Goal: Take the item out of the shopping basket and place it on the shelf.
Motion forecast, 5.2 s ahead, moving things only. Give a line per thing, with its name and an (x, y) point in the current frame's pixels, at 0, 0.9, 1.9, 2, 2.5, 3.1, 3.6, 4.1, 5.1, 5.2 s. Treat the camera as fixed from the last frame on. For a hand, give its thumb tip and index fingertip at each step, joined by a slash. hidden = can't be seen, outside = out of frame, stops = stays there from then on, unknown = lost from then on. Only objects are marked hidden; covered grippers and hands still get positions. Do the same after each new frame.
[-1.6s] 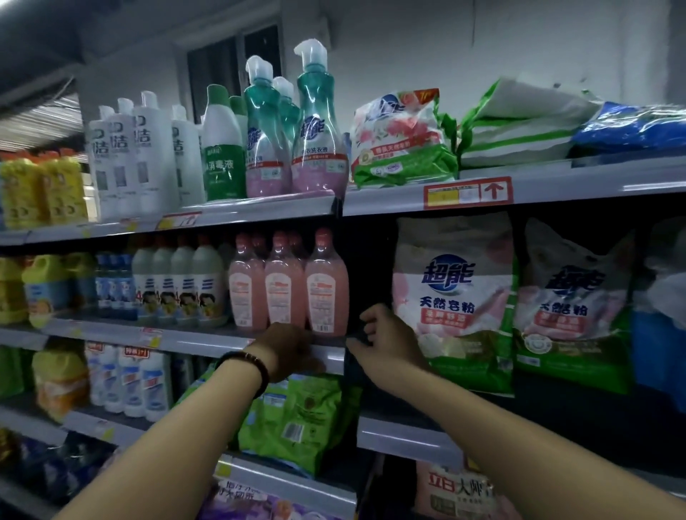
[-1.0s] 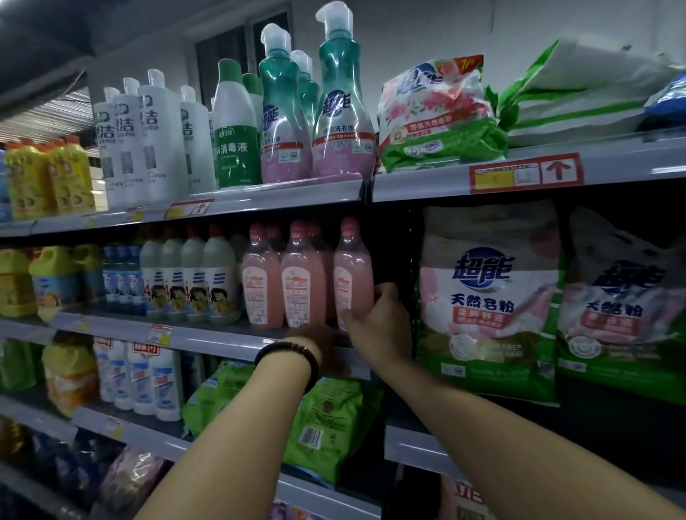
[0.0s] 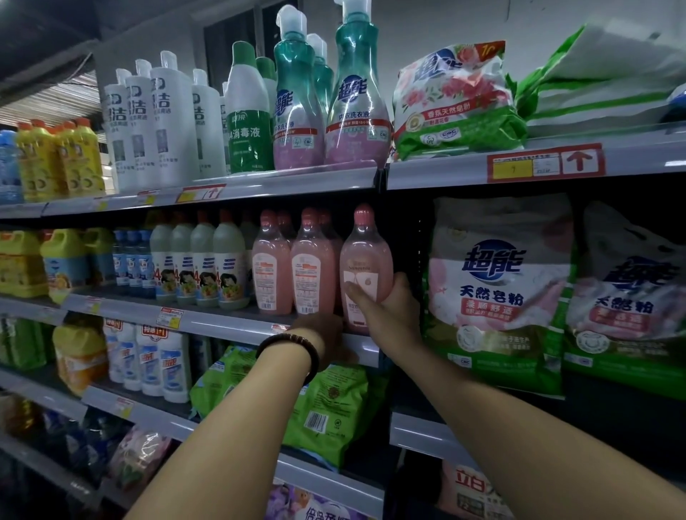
left hand: (356, 354)/(340, 339) (333, 256)/(332, 229) (303, 275)/(302, 246) (296, 275)/(287, 246) (302, 260)/(300, 262) (315, 282)/(291, 265) (334, 307)/(294, 264) (334, 302)/(295, 263) (293, 280)/(280, 251) (291, 282)/(267, 244)
right hand: (351, 285)/(376, 281) (349, 285)/(381, 290) (356, 283)/(381, 282) (356, 283)/(380, 282) (354, 285)/(379, 286) (352, 286)/(376, 285) (349, 289)/(372, 285) (347, 287)/(372, 291) stops

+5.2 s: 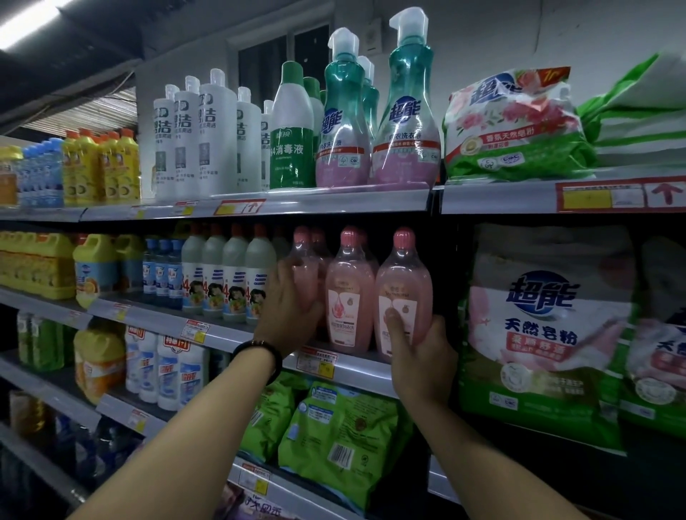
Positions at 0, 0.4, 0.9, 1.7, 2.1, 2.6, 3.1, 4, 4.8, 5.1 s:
green and blue soap powder bag: (341, 440) (341, 440) (341, 440) (341, 440) (341, 440) (341, 440) (341, 440) (341, 447) outside (307, 515)
left hand: (325, 303)/(303, 262) (318, 294)/(286, 259) (302, 312)/(287, 282) (287, 311)/(298, 300) (284, 306)/(287, 288) (297, 407)/(293, 379) outside/(343, 447) (300, 513)/(296, 459) outside outside
right hand: (393, 310)/(412, 321) (393, 311)/(412, 322) (394, 311)/(411, 321) (394, 312)/(411, 321) (394, 311)/(410, 322) (423, 359)/(442, 359) (361, 486)/(375, 479) (316, 458)/(326, 479) outside outside/(355, 494)

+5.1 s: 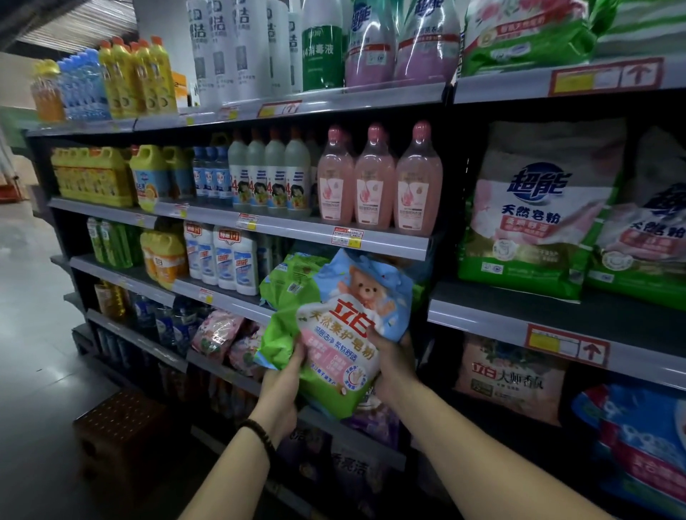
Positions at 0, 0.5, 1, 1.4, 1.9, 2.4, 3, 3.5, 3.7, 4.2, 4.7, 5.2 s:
green and blue soap powder bag: (343, 330) (362, 298) (371, 301) (372, 296) (374, 294) (374, 293) (379, 295) stops
green and blue soap powder bag: (292, 281) (292, 281) (292, 281) (292, 281) (292, 281) (302, 272) (294, 285) (287, 325) (279, 324) (280, 308) (293, 278) (294, 278)
left hand: (306, 340)/(308, 342) (349, 329)/(342, 325) (380, 345)/(356, 318) (367, 337)/(348, 310) (330, 320)/(328, 303) (315, 306)/(298, 287) (275, 275)/(276, 275) (239, 314)/(252, 317) (205, 323)/(232, 327) (280, 345)/(264, 339) (305, 301)/(282, 292) (307, 306)/(282, 290)
right hand: (360, 333)/(375, 322) (385, 276)/(402, 277) (395, 279)/(409, 280) (381, 307)/(414, 286) (359, 322)/(364, 306) (340, 345)/(346, 301) (328, 298)/(331, 298) (331, 315)/(306, 323) (305, 310)/(305, 322) (303, 311)/(322, 292) (315, 273)/(333, 263) (312, 270)/(331, 270)

